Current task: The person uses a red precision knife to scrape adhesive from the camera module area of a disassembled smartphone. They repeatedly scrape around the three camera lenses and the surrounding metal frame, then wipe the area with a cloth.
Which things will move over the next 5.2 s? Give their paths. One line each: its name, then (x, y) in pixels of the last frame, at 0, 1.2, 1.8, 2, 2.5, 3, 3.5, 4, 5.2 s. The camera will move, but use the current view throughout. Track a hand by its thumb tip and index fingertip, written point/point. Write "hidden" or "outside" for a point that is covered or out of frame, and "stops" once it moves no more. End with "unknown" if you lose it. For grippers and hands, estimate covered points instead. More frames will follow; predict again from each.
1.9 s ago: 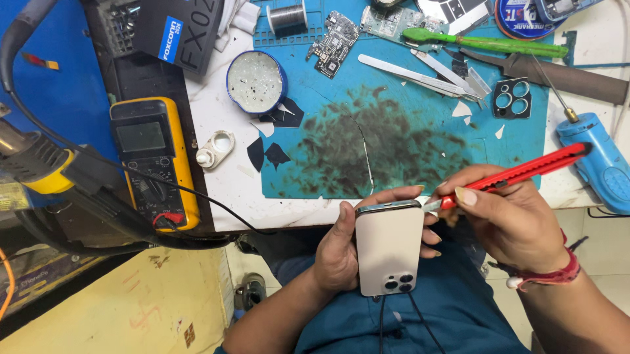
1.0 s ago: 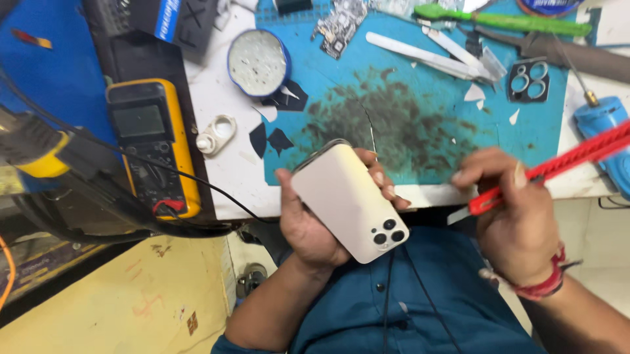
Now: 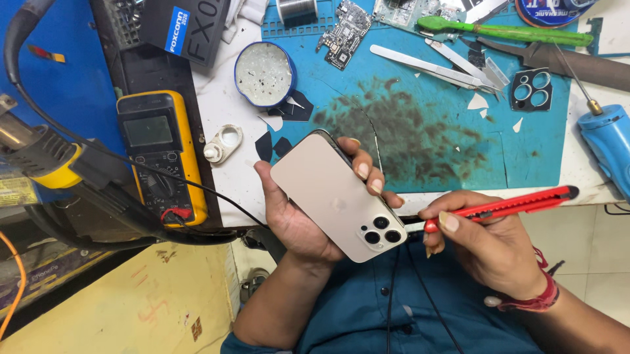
red precision knife: (497, 208) (489, 207) (415, 186) (440, 176) outside outside (530, 170) (547, 154) (417, 142)
smartphone body: (339, 195) (332, 190) (322, 192) (321, 186) (317, 183) (347, 163) (352, 160) (350, 156) (343, 158)
cream phone back cover: (338, 199) (331, 194) (323, 198) (334, 192) outside outside stops
left hand: (253, 162)/(349, 151) (246, 166)/(329, 134) (232, 190)/(308, 140) (231, 193)/(305, 132) (236, 185)/(300, 129) (287, 169)/(306, 115) (356, 187)/(333, 148) (386, 188)/(382, 147) (381, 183)/(375, 144)
right hand: (450, 219)/(429, 212) (462, 197)/(427, 202) (397, 217)/(394, 222) (405, 211)/(403, 210) outside/(541, 12) outside (484, 175)/(499, 116) (585, 164)/(497, 123) (425, 158)/(419, 134)

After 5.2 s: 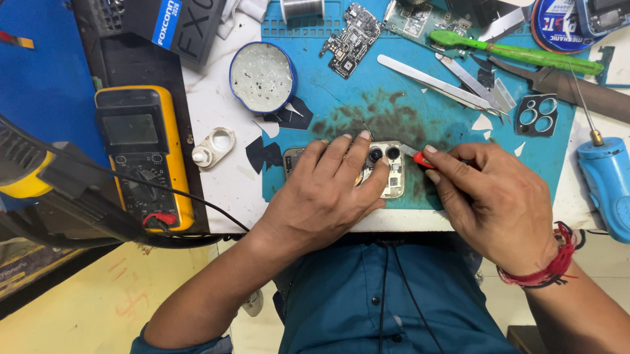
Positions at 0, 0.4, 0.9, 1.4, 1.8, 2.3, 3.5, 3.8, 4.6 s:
right hand: (431, 176)/(426, 151) (435, 178)/(425, 151) (433, 179)/(424, 150) (434, 179)/(432, 149) (435, 182)/(437, 161) (429, 182)/(430, 161) (430, 182)/(427, 159) (427, 177)/(426, 158) (429, 179)/(426, 163)

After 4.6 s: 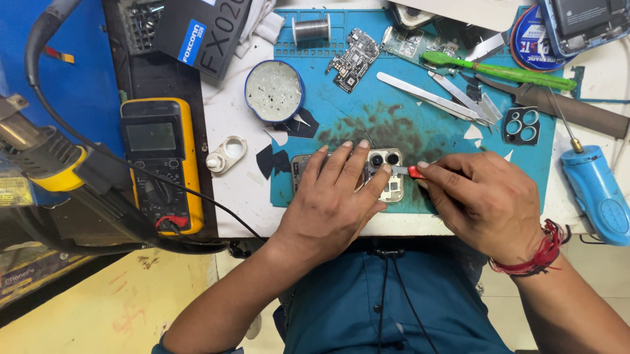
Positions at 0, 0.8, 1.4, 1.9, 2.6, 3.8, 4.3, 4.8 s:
right hand: (426, 185)/(423, 170) (426, 181)/(423, 166) (424, 181)/(423, 153) (426, 178)/(418, 152) (427, 179)/(418, 154) (422, 182)/(419, 160) (425, 179)/(412, 156) (425, 170)/(421, 148)

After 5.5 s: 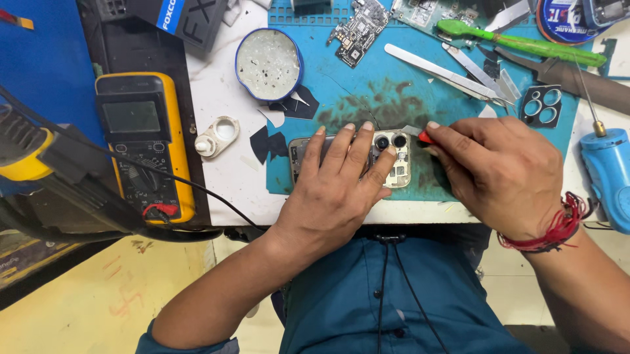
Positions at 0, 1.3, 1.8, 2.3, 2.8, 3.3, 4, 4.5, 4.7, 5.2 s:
red precision knife: (425, 137) (418, 137) (441, 128) (547, 163) (510, 172) (502, 173) (506, 173) (507, 175) (509, 176) (491, 200)
right hand: (437, 147)/(432, 126) (444, 148)/(420, 127) (451, 138)/(454, 123) (484, 154)/(476, 117) (443, 149)/(439, 128) (431, 150)/(426, 133) (434, 151)/(429, 136) (430, 153)/(428, 140) (434, 152)/(432, 141) (430, 169)/(434, 151)

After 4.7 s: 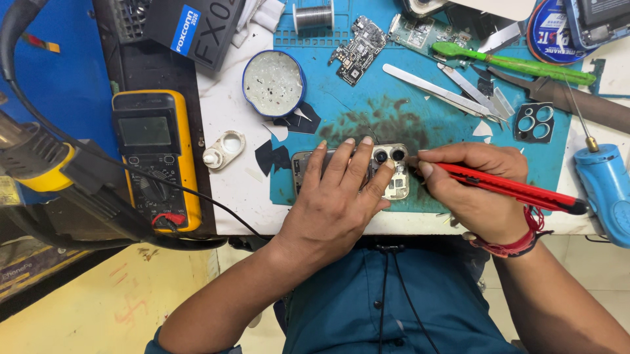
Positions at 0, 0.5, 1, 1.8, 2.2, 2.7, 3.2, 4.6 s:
red precision knife: (500, 185) (483, 210) (450, 215) (444, 213) (482, 133) (457, 87) (445, 84) (362, 59)
right hand: (430, 163)/(427, 152) (425, 179)/(428, 162) (412, 190)/(407, 177) (411, 185)/(409, 171) (430, 141)/(430, 127) (415, 126)/(410, 124) (405, 119)/(409, 126) (477, 31)/(509, 9)

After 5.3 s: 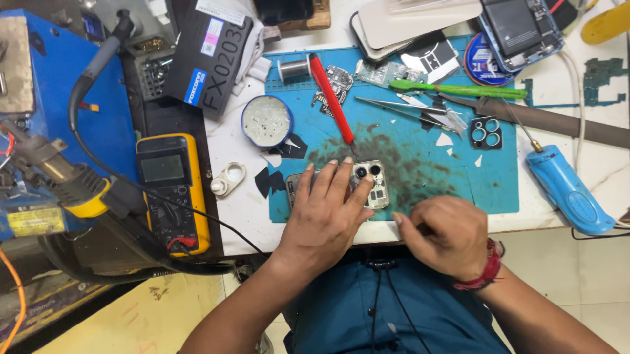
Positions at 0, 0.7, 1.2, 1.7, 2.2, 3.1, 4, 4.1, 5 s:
smartphone body: (337, 189) (337, 186) (336, 185) (334, 186) (325, 192) (326, 193) (338, 188) stops
black three-hole camera plate: (485, 133) (488, 131) (509, 108) (458, 67) stops
black-and-white back glass shard: (292, 148) (292, 148) (292, 148) (292, 148) (285, 151) (277, 154) (359, 80) (422, 54) (413, 163)
left hand: (372, 213)/(367, 176) (371, 212)/(367, 176) (371, 211)/(366, 173) (372, 210)/(367, 172) (372, 212)/(364, 181) (357, 209)/(365, 179) (373, 212)/(369, 173) stops
right hand: (397, 216)/(415, 224) (471, 147)/(509, 121) (518, 127)/(525, 119) (355, 148)/(359, 136) (287, 159)/(295, 137) (281, 166)/(296, 142) (350, 90)/(358, 110) (404, 76)/(403, 102) (441, 177)/(446, 152)

